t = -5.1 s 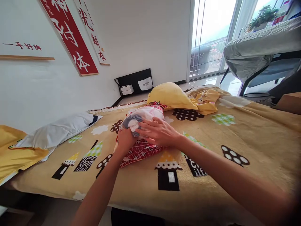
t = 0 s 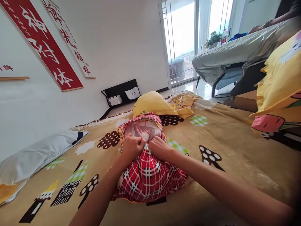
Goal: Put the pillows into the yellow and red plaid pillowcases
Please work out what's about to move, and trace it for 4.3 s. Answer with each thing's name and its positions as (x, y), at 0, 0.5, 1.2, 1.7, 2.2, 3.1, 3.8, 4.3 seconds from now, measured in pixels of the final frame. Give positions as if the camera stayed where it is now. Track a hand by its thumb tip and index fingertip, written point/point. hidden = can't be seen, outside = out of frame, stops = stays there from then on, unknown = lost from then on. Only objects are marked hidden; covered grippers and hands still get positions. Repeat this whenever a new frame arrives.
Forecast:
red plaid pillowcase: (147, 164) (140, 167) (157, 157) (162, 159) (159, 166) (156, 146) (175, 118) (183, 141)
white patterned pillow: (145, 131) (137, 128) (154, 133) (169, 141) (165, 146) (192, 181) hidden hidden
left hand: (142, 138)/(139, 149) (131, 134)/(128, 147) (133, 135)/(131, 128) (154, 138)/(156, 141) (148, 142)/(149, 138) (167, 193)/(161, 188) (168, 165)/(171, 152) (130, 160)/(127, 142)
right hand: (149, 148)/(151, 151) (136, 138)/(137, 141) (159, 120)/(162, 114) (171, 117)/(171, 117) (157, 119)/(156, 120) (162, 101)/(162, 106) (98, 112)/(88, 119) (139, 155)/(135, 147)

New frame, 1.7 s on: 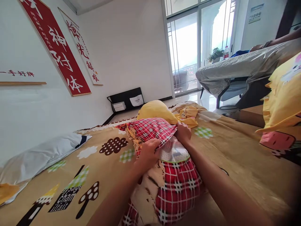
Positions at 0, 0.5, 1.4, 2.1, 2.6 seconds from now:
red plaid pillowcase: (165, 169) (162, 177) (160, 155) (179, 130) (187, 152)
white patterned pillow: (173, 151) (169, 156) (197, 196) hidden hidden
left hand: (158, 147)/(160, 150) (152, 151)/(153, 147) (170, 208)/(164, 202) (172, 176)/(175, 163) (133, 168)/(131, 149)
right hand: (175, 127)/(175, 127) (161, 128)/(160, 129) (167, 111)/(166, 115) (114, 122)/(105, 127) (142, 163)/(139, 154)

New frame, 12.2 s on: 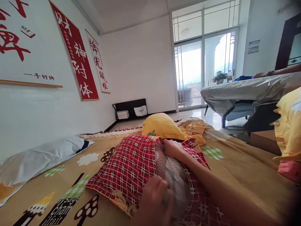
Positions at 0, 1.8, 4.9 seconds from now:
red plaid pillowcase: (143, 173) (144, 172) (166, 166)
white patterned pillow: (175, 179) (171, 188) (208, 181)
left hand: (171, 195)/(172, 189) (170, 146)/(168, 148) (95, 131)/(96, 130)
right hand: (166, 149)/(165, 147) (167, 139)/(161, 133) (218, 128)/(217, 130)

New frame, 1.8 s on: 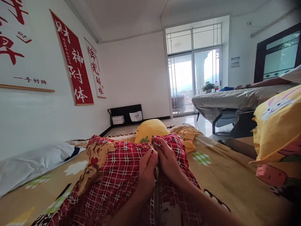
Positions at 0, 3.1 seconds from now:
red plaid pillowcase: (132, 179) (154, 173)
white patterned pillow: (157, 195) (192, 187)
left hand: (157, 153)/(156, 154) (87, 138)/(87, 137)
right hand: (155, 146)/(151, 140) (201, 136)/(201, 137)

